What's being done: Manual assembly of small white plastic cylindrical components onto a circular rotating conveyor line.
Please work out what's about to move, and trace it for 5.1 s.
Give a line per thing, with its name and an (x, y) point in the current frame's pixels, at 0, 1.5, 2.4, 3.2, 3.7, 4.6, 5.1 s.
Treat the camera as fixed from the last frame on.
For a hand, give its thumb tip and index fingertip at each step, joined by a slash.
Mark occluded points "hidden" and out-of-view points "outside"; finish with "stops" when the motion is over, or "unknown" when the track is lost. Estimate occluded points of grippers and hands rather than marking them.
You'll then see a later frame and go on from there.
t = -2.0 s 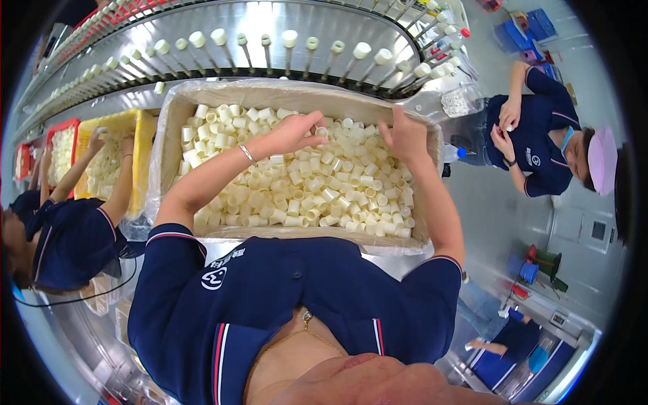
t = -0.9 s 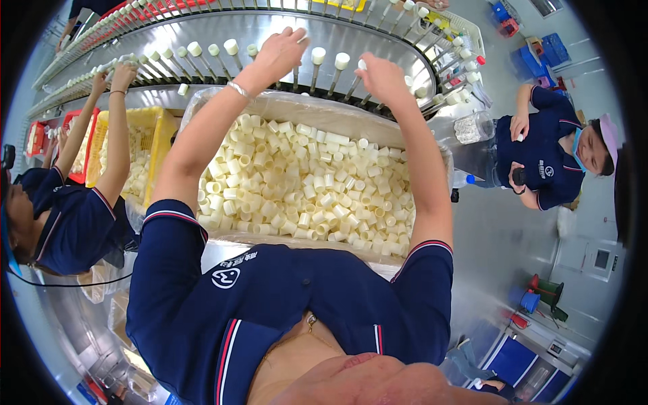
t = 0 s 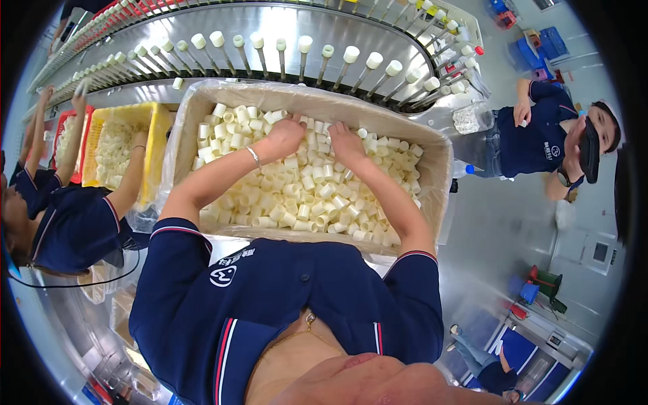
white plastic cap: hidden hidden (305, 144) (270, 71) (236, 42) hidden hidden
white plastic cap: hidden hidden hidden (362, 122) (323, 49) hidden hidden
left hand: (293, 139)/(300, 127) (355, 96)/(377, 83) (306, 155)/(319, 144) (281, 81)/(285, 61) (245, 46)/(240, 31) (310, 145)/(317, 143) (303, 139)/(312, 122)
right hand: (334, 142)/(332, 132) (415, 88)/(426, 83) (357, 72)/(365, 57) (358, 131)/(364, 118) (319, 55)/(327, 44) (336, 152)/(334, 144) (328, 117)/(329, 105)

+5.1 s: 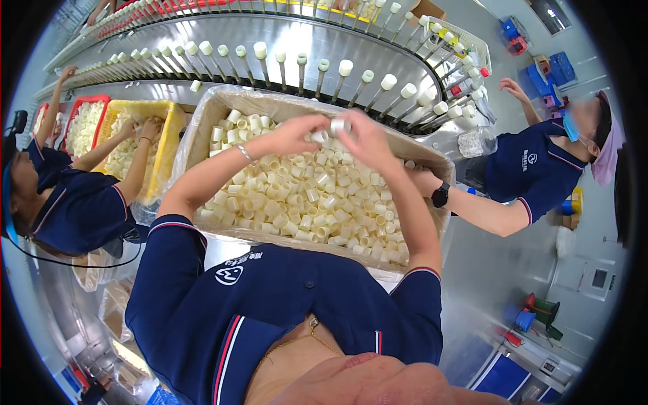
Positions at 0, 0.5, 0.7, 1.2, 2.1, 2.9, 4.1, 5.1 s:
white plastic cap: (320, 136) (279, 59) (297, 49) (319, 57) hidden hidden hidden hidden
white plastic cap: (339, 126) (366, 75) (379, 82) hidden hidden hidden hidden hidden
left hand: (313, 152)/(324, 136) (284, 68)/(281, 54) (298, 57)/(296, 44) (320, 63)/(322, 47) (349, 66)/(349, 58) (341, 76)/(344, 66) (329, 123)/(339, 113) (323, 79)/(330, 69)
right hand: (339, 133)/(341, 121) (361, 80)/(370, 78) (372, 80)/(379, 72) (355, 159)/(361, 153) (377, 90)/(383, 85) (383, 133)/(388, 122) (374, 87)/(382, 77) (402, 98)/(411, 87)

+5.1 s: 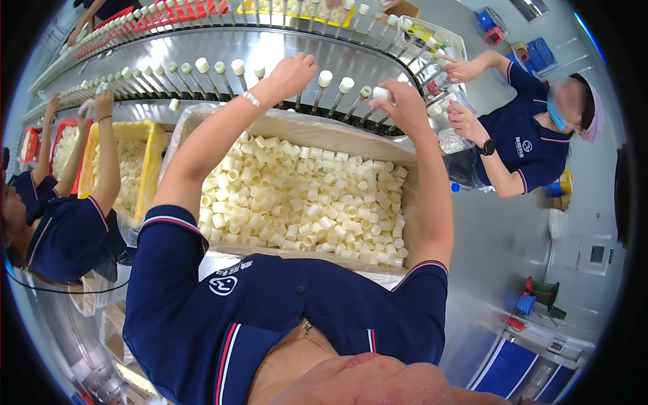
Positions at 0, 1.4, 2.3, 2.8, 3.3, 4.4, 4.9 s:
white plastic cap: hidden hidden (356, 151) (380, 89) hidden hidden hidden
white plastic cap: hidden hidden hidden hidden (308, 154) (323, 144) (269, 68)
white plastic cap: hidden hidden hidden hidden hidden (328, 157) (330, 81)
left hand: (297, 87)/(303, 77) (299, 130)/(302, 114) (272, 75)/(282, 61) (301, 166)/(313, 158) (311, 165)/(318, 148) (324, 155)/(334, 136) (270, 67)/(267, 56)
right hand: (376, 100)/(385, 88) (360, 179)/(357, 170) (354, 157)/(353, 145) (368, 95)/(380, 86) (342, 173)/(330, 164) (326, 143)/(320, 144) (322, 90)/(330, 75)

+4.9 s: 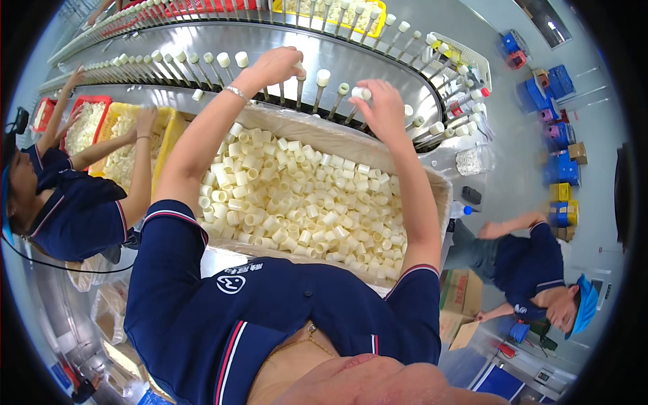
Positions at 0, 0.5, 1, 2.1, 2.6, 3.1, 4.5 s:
white plastic cap: (360, 93) (401, 91) (433, 104) hidden hidden hidden hidden
white plastic cap: hidden hidden hidden (382, 107) (402, 93) hidden hidden
left hand: (301, 70)/(299, 59) (342, 94)/(351, 80) (341, 168)/(351, 166) (336, 91)/(339, 84) (339, 168)/(351, 165) (344, 190)/(349, 187) (307, 74)/(308, 63)
right hand: (352, 101)/(361, 87) (388, 94)/(398, 82) (405, 116)/(415, 111) (371, 114)/(377, 104) (393, 98)/(401, 84) (421, 121)/(431, 120) (412, 121)/(422, 120)

